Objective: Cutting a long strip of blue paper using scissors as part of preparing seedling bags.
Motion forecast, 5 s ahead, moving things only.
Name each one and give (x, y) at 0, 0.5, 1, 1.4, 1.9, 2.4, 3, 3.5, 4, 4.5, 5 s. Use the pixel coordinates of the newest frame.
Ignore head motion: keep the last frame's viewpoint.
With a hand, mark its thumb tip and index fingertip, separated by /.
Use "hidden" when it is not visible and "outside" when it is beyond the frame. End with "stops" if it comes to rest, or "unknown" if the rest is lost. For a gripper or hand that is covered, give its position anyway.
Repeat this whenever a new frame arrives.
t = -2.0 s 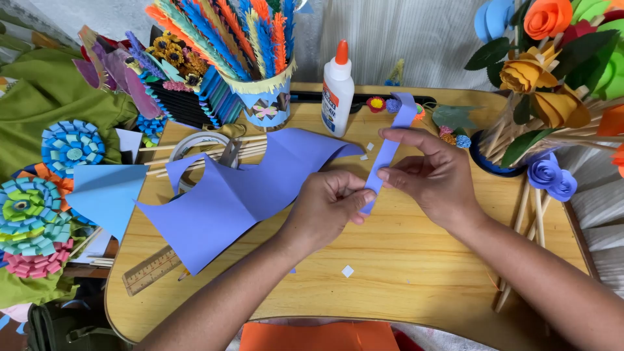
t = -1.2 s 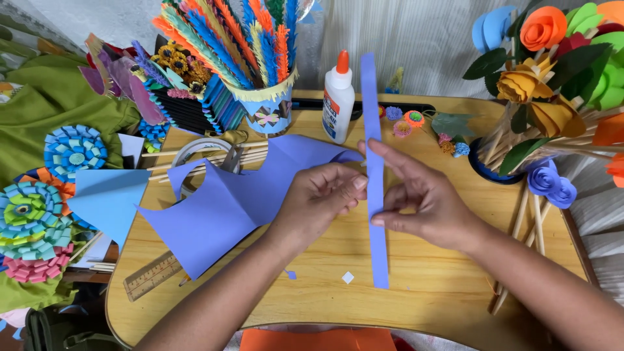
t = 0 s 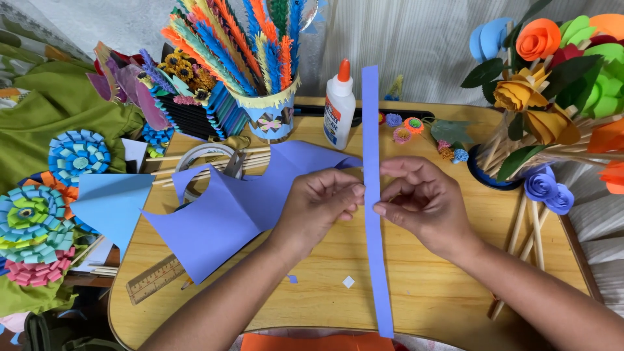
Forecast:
long blue paper strip: (372, 200) (373, 197) (371, 196) (377, 194) (374, 201) (378, 202) (368, 215) (363, 229) (404, 226) (464, 220) (457, 201)
left hand: (362, 189)/(364, 184) (366, 194)/(367, 189) (363, 196)/(366, 190) (370, 203)/(370, 191) (367, 204)/(367, 206) (371, 213)/(371, 214) (368, 194)/(361, 197) (333, 160)/(328, 168) (288, 135)/(279, 136) (365, 197)/(359, 182) (351, 191)/(348, 178)
right hand: (378, 209)/(384, 165) (372, 214)/(372, 180) (374, 215)/(372, 181) (377, 211)/(377, 175) (372, 215)/(372, 182) (377, 202)/(397, 141) (368, 223)/(368, 187) (365, 237)/(352, 206) (435, 239)/(411, 247) (370, 194)/(363, 173) (366, 195)/(369, 181)

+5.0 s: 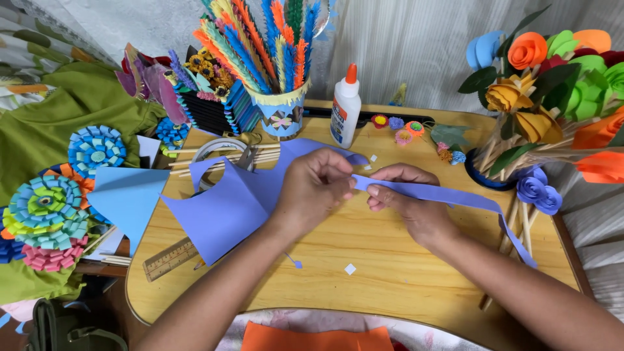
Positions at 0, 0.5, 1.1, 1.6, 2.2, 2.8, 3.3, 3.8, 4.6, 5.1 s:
long blue paper strip: (453, 197) (451, 197) (450, 199) (453, 200) (457, 200) (464, 200) (463, 190) (464, 188) (483, 183) (487, 188)
blue paper sheet with curved cutouts: (255, 195) (256, 193) (299, 213) (299, 213) (285, 210) (287, 225) (287, 225) (266, 231) (248, 190) (248, 190)
teal-handled scissors: (245, 161) (245, 161) (245, 161) (248, 199) (267, 182) (305, 150) (372, 199) (374, 195) (385, 181) (390, 178)
left hand: (355, 186)/(353, 174) (265, 244)/(268, 225) (199, 192)/(199, 185) (253, 178)/(234, 181) (246, 174)/(225, 174) (292, 149)/(300, 149) (345, 187)/(341, 176) (246, 181)/(201, 178) (359, 198)/(353, 181) (369, 204)/(371, 163)
right hand: (369, 190)/(372, 178) (373, 190)/(371, 174) (369, 193)/(368, 182) (370, 192)/(370, 167) (375, 189)/(375, 178) (384, 185)/(381, 176) (389, 178)/(383, 184) (394, 172)/(393, 185) (411, 160)/(406, 170) (416, 163)/(414, 172)

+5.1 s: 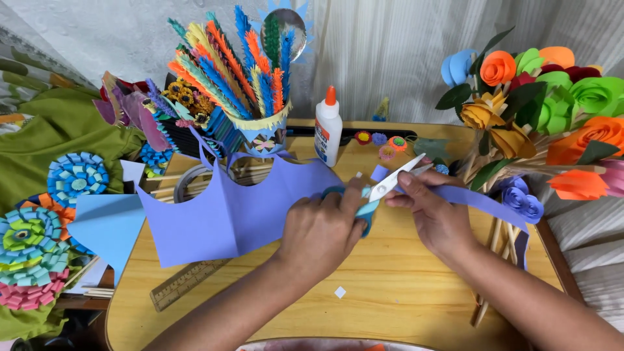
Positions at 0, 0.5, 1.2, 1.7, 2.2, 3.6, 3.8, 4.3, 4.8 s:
long blue paper strip: (473, 199) (468, 209) (459, 213) (463, 212) (483, 205) (484, 214) stops
teal-handled scissors: (377, 193) (343, 192) (334, 186) (346, 189) (371, 204) (372, 213) stops
left hand: (359, 219)/(358, 179) (373, 221)/(354, 193) (363, 208)/(353, 180) (364, 213)/(358, 184) (386, 241)/(366, 212) (375, 248)/(368, 231) (372, 248)/(368, 234) (361, 250)/(367, 240) (359, 252)/(359, 238)
right hand: (402, 177)/(401, 185) (388, 195)/(395, 175) (375, 202)/(377, 194) (379, 199)/(382, 192) (401, 188)/(406, 174) (398, 195)/(404, 178) stops

